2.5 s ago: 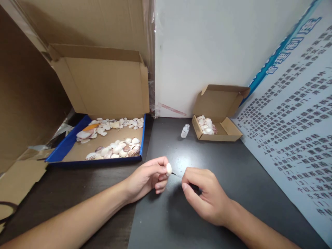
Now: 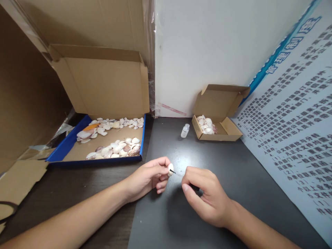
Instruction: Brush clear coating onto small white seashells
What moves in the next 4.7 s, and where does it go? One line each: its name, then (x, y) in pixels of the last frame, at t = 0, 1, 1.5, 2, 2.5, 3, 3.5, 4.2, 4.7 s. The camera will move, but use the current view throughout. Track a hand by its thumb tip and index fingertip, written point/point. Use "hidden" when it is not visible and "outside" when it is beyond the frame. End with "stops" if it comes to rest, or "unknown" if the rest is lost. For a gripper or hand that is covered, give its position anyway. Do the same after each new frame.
right hand: (185, 186)/(192, 198) (185, 186)/(192, 198) (185, 186)/(192, 197) (184, 181)/(192, 193) (186, 178)/(193, 191) (185, 179)/(192, 192) (185, 181)/(192, 193) stops

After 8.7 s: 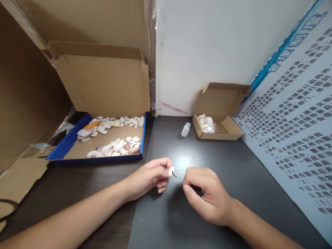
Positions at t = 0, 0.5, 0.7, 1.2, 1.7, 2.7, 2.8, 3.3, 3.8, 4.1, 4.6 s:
small brush with black cap handle: (187, 181) (187, 176) (187, 181) (188, 176) (187, 181) (187, 179) (187, 180) (189, 174) (187, 179) (186, 184) (187, 176)
right hand: (186, 186)/(194, 198) (187, 180)/(195, 192) (186, 186)/(194, 198) (187, 180)/(195, 192) (187, 186)/(194, 199) (186, 184)/(193, 197) (186, 185)/(193, 198) (188, 178)/(196, 192) (186, 184)/(194, 196) (187, 190)/(195, 201) (185, 179)/(194, 191)

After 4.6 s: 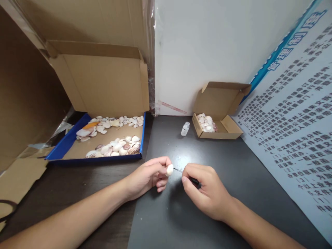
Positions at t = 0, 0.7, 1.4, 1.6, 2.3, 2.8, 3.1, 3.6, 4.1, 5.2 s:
small white seashell: (170, 169) (172, 167) (172, 165) (172, 165) (170, 163) (171, 162) (171, 163) (173, 166) (173, 166) (168, 166)
left hand: (170, 173)/(168, 172) (172, 170)/(170, 171) (174, 167)/(171, 169) (175, 167)/(171, 168) (173, 166)/(169, 167) (174, 165)/(169, 168) (173, 165)/(168, 169) (175, 168)/(169, 172) (173, 167)/(169, 171) (169, 168)/(167, 169)
right hand: (184, 178)/(193, 190) (186, 185)/(192, 197) (184, 179)/(191, 191) (186, 182)/(193, 195) (185, 176)/(193, 188) (187, 184)/(193, 196) (185, 181)/(192, 193) (188, 183)/(194, 195) (188, 179)/(195, 191) (181, 181)/(192, 193)

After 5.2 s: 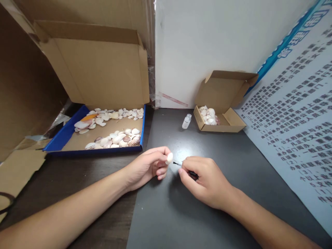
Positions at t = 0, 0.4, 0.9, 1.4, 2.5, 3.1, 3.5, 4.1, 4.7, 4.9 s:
right hand: (183, 172)/(194, 184) (183, 173)/(194, 185) (188, 178)/(187, 182) (189, 179)/(184, 186) (193, 183)/(187, 185) (193, 180)/(194, 180) (194, 184)/(194, 185) (194, 184)/(195, 185) (195, 183)/(197, 187) (194, 187)/(194, 191)

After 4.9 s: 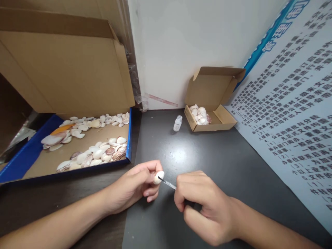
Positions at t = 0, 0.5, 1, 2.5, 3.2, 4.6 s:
small white seashell: (159, 177) (159, 172) (158, 170) (160, 170) (161, 172) (160, 173)
small brush with black cap handle: (178, 190) (179, 185) (181, 185) (179, 186) (179, 184) (178, 187)
left hand: (160, 179)/(156, 181) (161, 172)/(157, 177) (160, 168)/(156, 176) (163, 170)/(158, 176) (163, 174)/(159, 178) (164, 172)/(157, 178)
right hand: (191, 207)/(191, 215) (186, 199)/(186, 208) (189, 198)/(188, 208) (186, 199)/(187, 208) (186, 196)/(184, 207) (187, 201)/(186, 210)

